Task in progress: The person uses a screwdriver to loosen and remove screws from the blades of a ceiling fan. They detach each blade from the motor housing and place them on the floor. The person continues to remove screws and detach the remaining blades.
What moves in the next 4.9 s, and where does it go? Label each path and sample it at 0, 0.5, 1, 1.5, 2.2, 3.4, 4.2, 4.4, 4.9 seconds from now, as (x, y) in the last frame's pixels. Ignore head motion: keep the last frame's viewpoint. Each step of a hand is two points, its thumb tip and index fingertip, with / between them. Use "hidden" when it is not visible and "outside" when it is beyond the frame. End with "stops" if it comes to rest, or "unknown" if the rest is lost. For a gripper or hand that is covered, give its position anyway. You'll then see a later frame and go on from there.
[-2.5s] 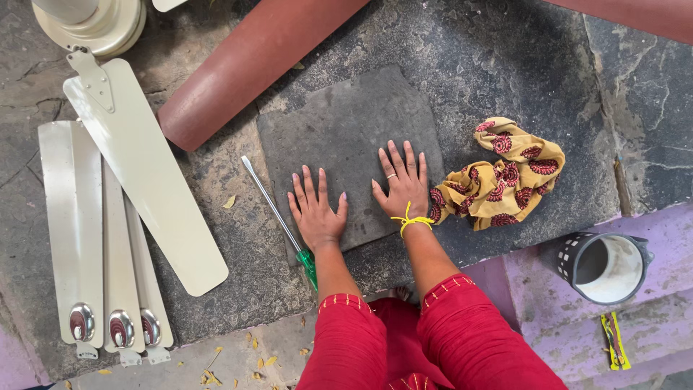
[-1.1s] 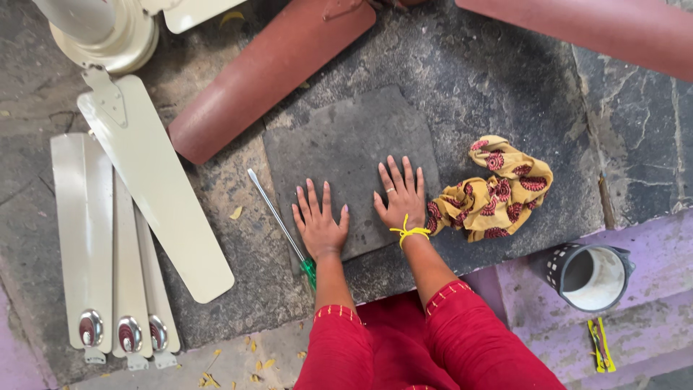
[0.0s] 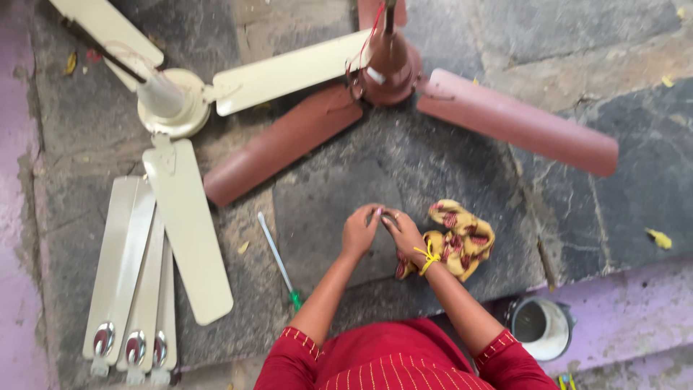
brown ceiling fan: (388, 74) (402, 59) (417, 48) (426, 107) (375, 167) (358, 169) (362, 153) stops
green-handled screwdriver: (280, 263) (280, 263) (280, 263) (280, 263) (280, 263) (317, 290) (396, 238) (442, 215) (470, 158)
left hand: (378, 210)/(379, 207) (381, 60)/(369, 41) (356, 125)/(344, 85) (312, 178)/(326, 147) (285, 254)/(289, 227) (323, 287)/(316, 289) (391, 234)/(405, 239) (435, 220)/(445, 232) (397, 195)/(379, 178)
right hand: (384, 220)/(383, 212) (417, 24)/(430, 1) outside (457, 44)/(434, 54) (381, 122)/(362, 132) (379, 167)/(375, 149) (395, 246)/(384, 230) (437, 217)/(435, 213) (453, 170)/(456, 165)

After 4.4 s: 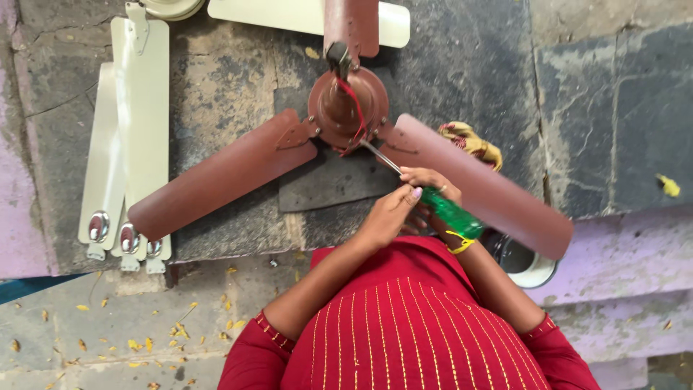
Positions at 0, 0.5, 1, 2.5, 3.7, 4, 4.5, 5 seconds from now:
brown ceiling fan: (348, 106) (348, 106) (348, 106) (348, 106) (367, 91) (363, 94) (370, 85) (368, 91)
green-handled screwdriver: (419, 188) (469, 109) (463, 84) (441, 73) (462, 64) (462, 61) (464, 26) (470, 57)
left hand: (413, 190)/(422, 202) (382, 154)/(365, 134) (381, 136)/(378, 123) (417, 108)/(415, 76) (400, 77)/(375, 55) (402, 77)/(392, 65) (391, 78)/(380, 59) (392, 119)/(384, 115)
right hand: (415, 188)/(413, 184) (439, 139)/(444, 134) (437, 129)/(438, 125) (414, 117)/(412, 113) (480, 61)/(464, 89) (476, 62)/(468, 94) (462, 27)/(451, 58) (495, 61)/(483, 85)

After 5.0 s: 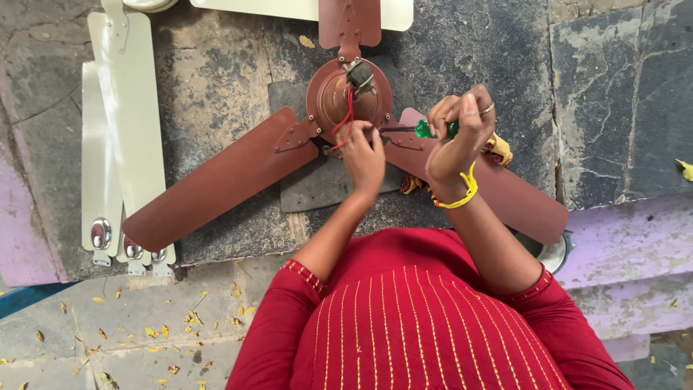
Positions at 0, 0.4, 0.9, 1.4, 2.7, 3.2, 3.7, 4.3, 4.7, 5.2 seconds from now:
brown ceiling fan: (349, 101) (354, 102) (355, 99) (357, 99) (361, 106) (361, 107) (362, 107) (362, 107) (365, 106) (367, 101)
green-handled screwdriver: (423, 129) (427, 133) (460, 127) (449, 141) (445, 133) (436, 124) (426, 142) (436, 137) (454, 143) (467, 158)
left hand: (376, 130)/(367, 126) (383, 107)/(340, 76) (372, 136)/(328, 115) (378, 135)/(335, 118) (360, 143)/(343, 115) (362, 141)/(345, 116) (364, 142)/(345, 116) (359, 143)/(345, 118) (371, 146)/(349, 120) (390, 147)/(386, 133)
right hand: (470, 98)/(460, 119) (466, 105)/(453, 130) (540, 100)/(525, 115) (486, 139)/(488, 150) (466, 120)/(482, 127) (443, 127)/(442, 136) (445, 145)/(440, 152) (466, 148)/(454, 151) (510, 161)/(486, 154) (457, 153)/(467, 151)

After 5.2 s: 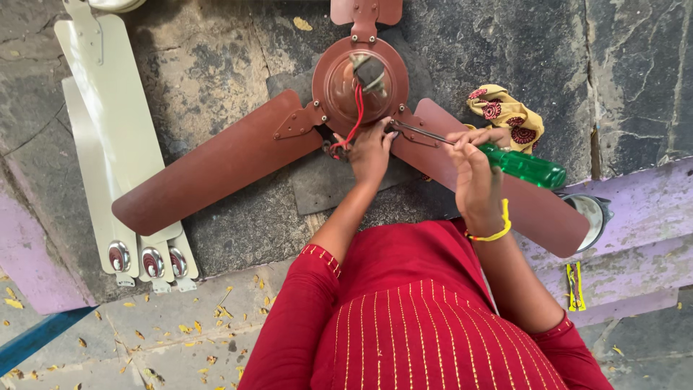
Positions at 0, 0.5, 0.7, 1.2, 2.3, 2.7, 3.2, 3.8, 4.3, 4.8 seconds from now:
green-handled screwdriver: (479, 153) (469, 171) (466, 172) (459, 170) (460, 168) (462, 162) (469, 148) (457, 134) (461, 115) (450, 93)
left hand: (393, 132)/(386, 117) (390, 126)/(387, 119) (391, 126)/(389, 120) (392, 126)/(391, 119) (521, 225)/(527, 198) (531, 203)/(524, 173) (534, 196)/(539, 153) (522, 156)/(495, 122) (483, 136)/(505, 97) (479, 110)/(493, 63)
right hand: (467, 148)/(479, 144) (451, 144)/(453, 169) (444, 145)/(450, 168) (427, 148)/(427, 162) (418, 150)/(430, 137) (444, 140)/(426, 142) (434, 137)/(428, 132) (448, 134)/(425, 129) (429, 120)/(429, 101) (416, 107)/(419, 87)

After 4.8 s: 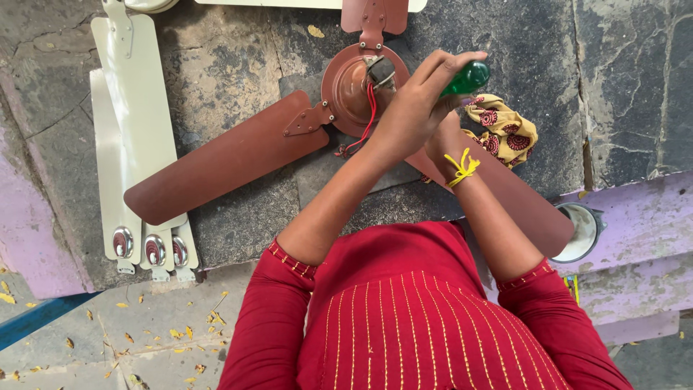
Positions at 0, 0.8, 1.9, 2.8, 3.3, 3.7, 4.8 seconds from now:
green-handled screwdriver: (446, 92) (443, 97) (405, 200) (415, 200) (418, 198) (408, 198) (411, 196)
left hand: (470, 100)/(480, 54) (477, 107)/(461, 70) (386, 131)/(390, 118) (376, 130)/(381, 112) (364, 129)/(385, 108) stops
right hand: (416, 110)/(420, 92) (417, 116)/(413, 92) (391, 167)/(395, 161) (417, 218)/(413, 199) (417, 215)/(415, 200) (405, 212)/(404, 198) (406, 215)/(412, 196)

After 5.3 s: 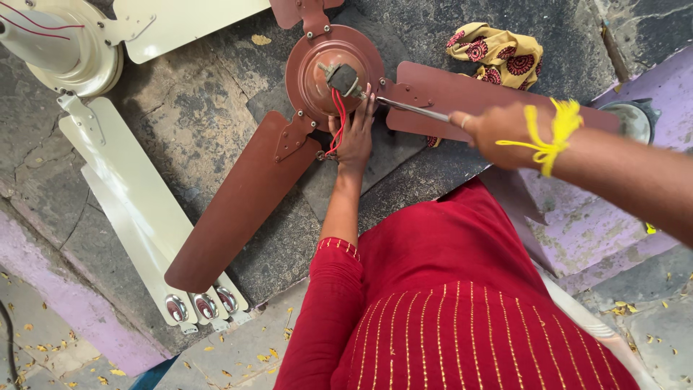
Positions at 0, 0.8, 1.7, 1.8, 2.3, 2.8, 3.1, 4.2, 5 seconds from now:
green-handled screwdriver: (455, 119) (470, 163) (441, 178) (441, 178) (438, 178) stops
small blade screw: (378, 100) (381, 101) (395, 96) (396, 97) (395, 98) (391, 98) (391, 101) (386, 100) (385, 99)
left hand: (367, 117)/(368, 93) (376, 113)/(379, 94) (386, 100)/(386, 92) (387, 103)/(391, 91) (383, 107)/(387, 98) (382, 104)/(379, 95) (379, 108)/(384, 99) (380, 100)/(376, 105) (379, 99)/(376, 101)
right hand: (478, 143)/(458, 122) (497, 175)/(462, 161) (472, 189)/(439, 175) (470, 190)/(439, 175) (470, 190)/(436, 176) (469, 188)/(435, 174) stops

